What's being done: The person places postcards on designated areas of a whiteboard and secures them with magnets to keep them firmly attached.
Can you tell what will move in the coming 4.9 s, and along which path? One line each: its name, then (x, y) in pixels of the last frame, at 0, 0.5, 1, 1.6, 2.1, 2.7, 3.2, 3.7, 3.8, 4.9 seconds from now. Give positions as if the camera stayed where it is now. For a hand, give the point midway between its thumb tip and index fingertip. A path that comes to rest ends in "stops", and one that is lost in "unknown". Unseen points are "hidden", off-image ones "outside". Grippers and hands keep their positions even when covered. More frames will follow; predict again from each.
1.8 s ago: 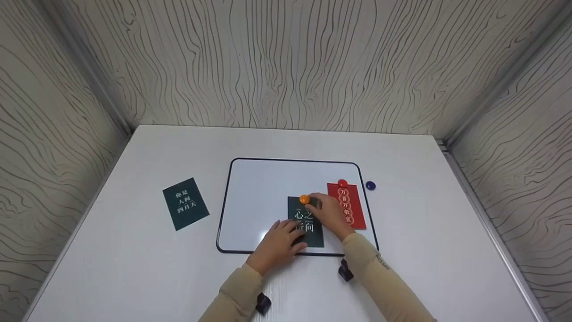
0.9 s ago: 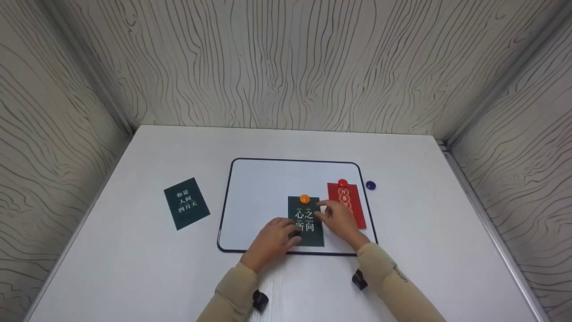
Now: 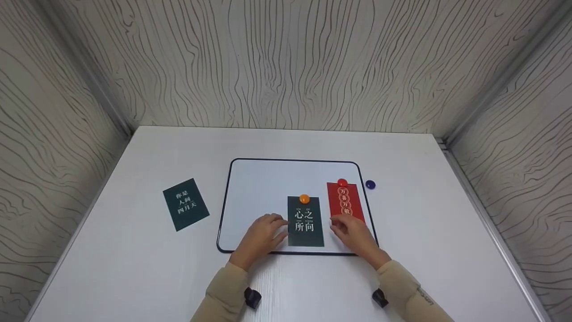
left hand: (295, 235) (288, 232) (284, 230) (279, 228) (270, 224) (260, 220) (250, 219) (241, 218) (240, 218) (218, 217)
right hand: (337, 232) (348, 237) (354, 239) (353, 243) stops

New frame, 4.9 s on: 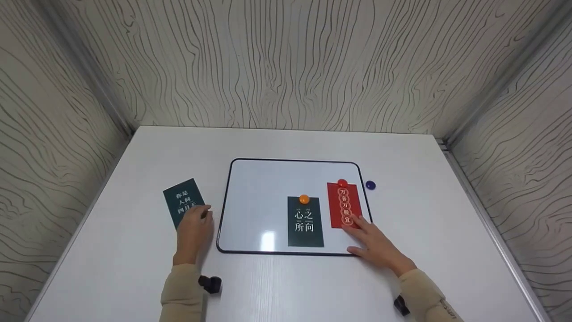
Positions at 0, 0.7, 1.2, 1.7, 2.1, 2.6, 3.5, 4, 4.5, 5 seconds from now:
left hand: (218, 217) (197, 218) (189, 221) (184, 224) (184, 225) (185, 228) (184, 227) (182, 224) (182, 222) (186, 219)

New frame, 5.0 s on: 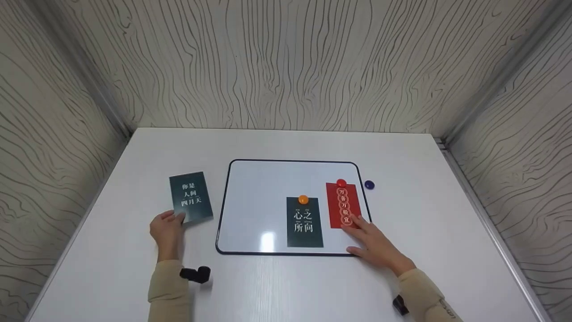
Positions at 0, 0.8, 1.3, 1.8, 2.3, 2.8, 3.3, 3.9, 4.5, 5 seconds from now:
dark green postcard with three lines of text: (191, 198) (202, 194) (212, 193) (221, 194) (228, 196) (232, 197) (236, 200) (243, 204) (250, 211) (252, 213)
left hand: (184, 220) (195, 218) (204, 216) (213, 216) (220, 218) (223, 219) (228, 221) (234, 224) (242, 229) (243, 231)

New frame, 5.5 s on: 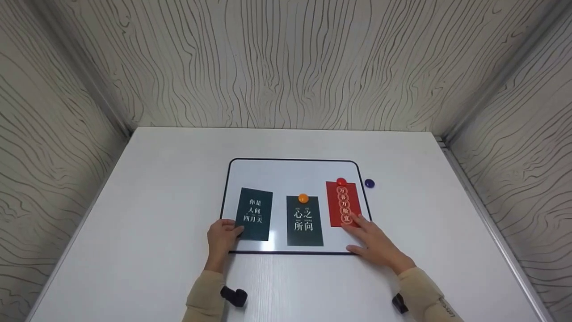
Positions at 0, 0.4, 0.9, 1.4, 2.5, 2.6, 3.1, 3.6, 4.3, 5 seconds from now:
left hand: (245, 233) (245, 235) (249, 239) (253, 239) (248, 237) (248, 236) (260, 235) (269, 245) stops
right hand: (351, 243) (351, 243) (351, 243) (351, 243) (351, 243) (351, 242) (355, 235) (365, 225) (372, 213) (376, 206)

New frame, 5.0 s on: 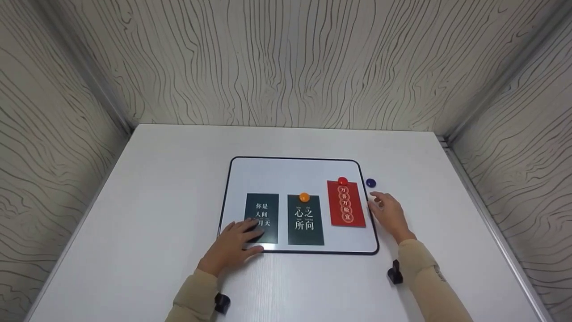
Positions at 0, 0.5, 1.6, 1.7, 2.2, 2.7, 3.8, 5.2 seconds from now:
round blue magnet: (371, 182) (371, 182) (371, 182) (371, 182) (371, 182) (371, 183) (368, 183) (359, 181)
right hand: (377, 206) (378, 199) (380, 192) (380, 192) (378, 190) (378, 191) (376, 191) (366, 189)

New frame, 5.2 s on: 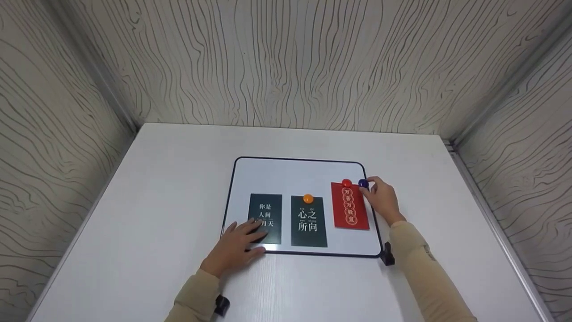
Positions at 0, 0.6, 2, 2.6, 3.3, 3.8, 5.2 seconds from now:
round blue magnet: (364, 183) (357, 183) (341, 181) (332, 183) (323, 183) (315, 185) (295, 190)
right hand: (370, 192) (363, 191) (348, 190) (339, 191) (330, 192) (322, 193) (301, 198)

